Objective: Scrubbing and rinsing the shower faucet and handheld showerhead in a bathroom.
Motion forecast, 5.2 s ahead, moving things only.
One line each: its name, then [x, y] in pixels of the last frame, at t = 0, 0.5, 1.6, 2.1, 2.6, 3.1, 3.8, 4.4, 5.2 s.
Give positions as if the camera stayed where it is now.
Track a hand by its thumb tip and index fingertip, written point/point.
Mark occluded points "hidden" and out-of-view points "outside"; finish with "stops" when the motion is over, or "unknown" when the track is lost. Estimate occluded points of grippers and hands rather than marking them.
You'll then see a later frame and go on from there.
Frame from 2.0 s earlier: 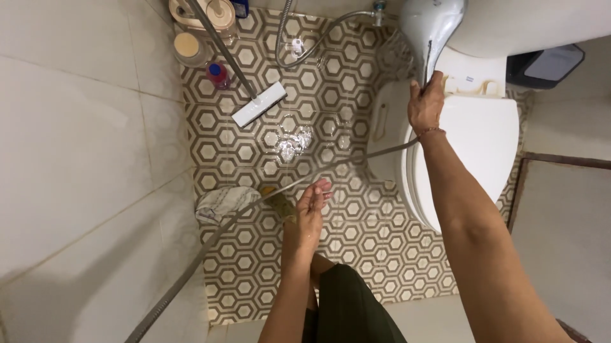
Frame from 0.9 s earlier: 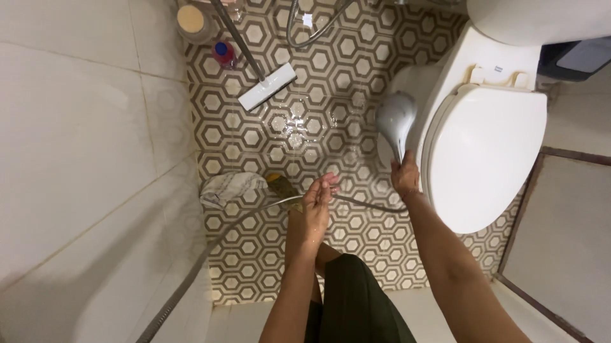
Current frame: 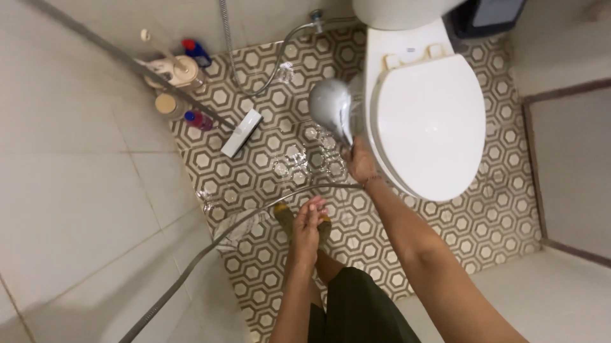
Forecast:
chrome handheld showerhead: [333, 111] [387, 193] [572, 228] [571, 207] [562, 164] [548, 149] [534, 128] [516, 126] [594, 47]
left hand: [312, 205]/[320, 197] [340, 213]/[344, 207] [460, 194]/[450, 197] [478, 183]/[461, 183] [482, 189]/[473, 181] [436, 190]/[430, 181] [441, 175]/[435, 162] [446, 157]/[442, 143] [459, 175]/[445, 164]
right hand: [346, 147]/[350, 138] [384, 228]/[390, 220] [552, 242]/[546, 241] [557, 229]/[550, 227] [548, 188]/[542, 190] [542, 172]/[535, 176] [532, 155]/[525, 160] [521, 155]/[514, 161] [577, 90]/[569, 96]

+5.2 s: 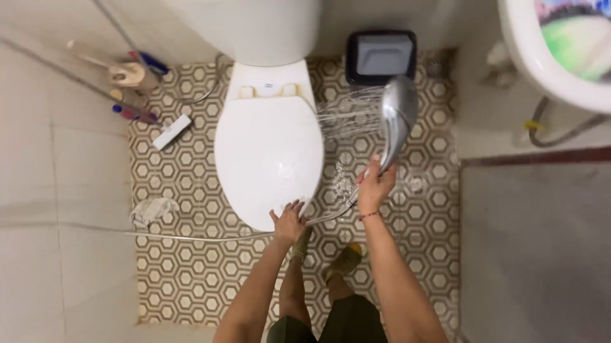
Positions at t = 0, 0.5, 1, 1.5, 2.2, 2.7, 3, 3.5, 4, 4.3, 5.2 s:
chrome handheld showerhead: [397, 114] [368, 98] [285, 94] [5, 171] outside outside outside outside outside outside outside
left hand: [305, 217]/[301, 203] [239, 268]/[234, 256] [182, 314]/[181, 305] [136, 311]/[140, 303] outside outside outside outside outside outside outside
right hand: [377, 155]/[376, 160] [356, 132]/[360, 132] [296, 136]/[307, 139] [77, 192]/[94, 188] outside outside outside outside outside outside outside

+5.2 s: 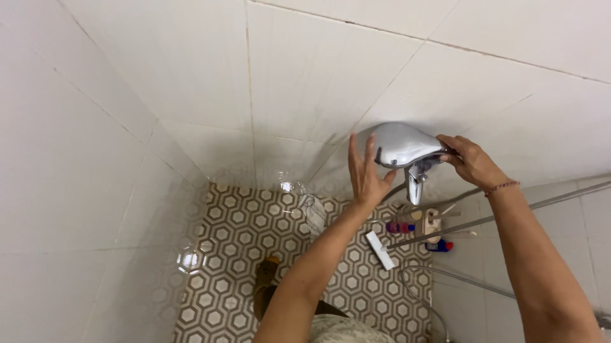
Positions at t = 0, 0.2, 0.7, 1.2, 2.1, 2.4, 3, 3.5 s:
chrome handheld showerhead: [403, 146] [405, 143] [392, 136] [395, 142] [419, 149] stops
left hand: [395, 170]/[370, 133] [387, 165]/[386, 130] [383, 154]/[367, 130] [378, 165]/[367, 137] [369, 311]/[385, 284] outside outside outside
right hand: [440, 158]/[437, 137] [439, 150]/[432, 128] [433, 136]/[428, 122] [445, 188]/[453, 171] outside outside outside outside

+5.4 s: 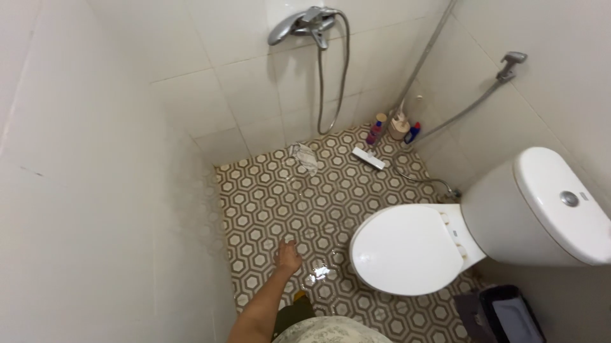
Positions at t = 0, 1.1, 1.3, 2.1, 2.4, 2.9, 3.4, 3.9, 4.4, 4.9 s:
chrome faucet lever: [313, 19] [313, 19] [313, 19] [322, 46] [319, 48] stops
left hand: [299, 257]/[294, 239] [293, 70]/[288, 59] [293, 70]/[290, 62] [315, 43]/[319, 37] stops

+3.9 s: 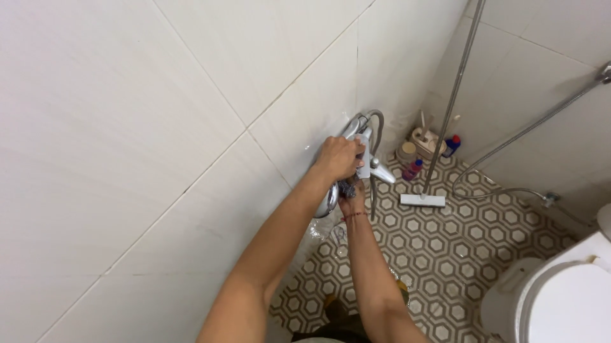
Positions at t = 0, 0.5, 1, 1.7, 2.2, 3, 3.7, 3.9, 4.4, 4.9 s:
steel wool scrubber: [347, 190] [345, 194] [343, 196] [346, 197] [348, 200] [358, 185] [356, 197] [355, 202] [360, 199] [362, 217]
chrome faucet lever: [363, 156] [364, 159] [363, 158] [366, 160] [366, 164] [366, 162] [364, 172] [365, 176] [368, 170] [365, 170]
left hand: [362, 164]/[361, 148] [362, 166]/[361, 150] [361, 166]/[360, 151] [364, 167]/[364, 150] [366, 172]/[364, 159] [367, 170]/[363, 157] [364, 179]/[361, 164] [365, 184]/[361, 164] [360, 179]/[366, 165] [370, 200]/[369, 160]
right hand: [348, 170]/[349, 164] [348, 173]/[346, 167] [346, 174]/[347, 169] [351, 173]/[351, 167] [355, 176]/[356, 171] [351, 181]/[357, 178] [349, 192]/[356, 191] [349, 196]/[357, 193] [360, 202]/[363, 197] [374, 207]/[368, 203]

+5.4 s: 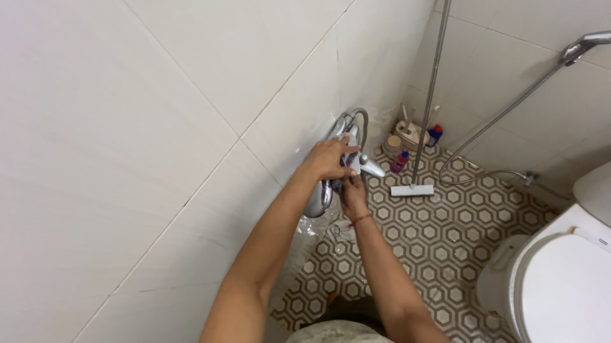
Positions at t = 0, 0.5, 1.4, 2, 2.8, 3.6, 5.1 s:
left hand: [354, 177]/[359, 148] [343, 164]/[358, 147] stops
right hand: [344, 173]/[342, 169] [343, 168]/[343, 164] [336, 168]/[341, 159] [337, 162]/[344, 152] [337, 164]/[340, 158] [333, 165]/[338, 160] [340, 158]/[341, 153]

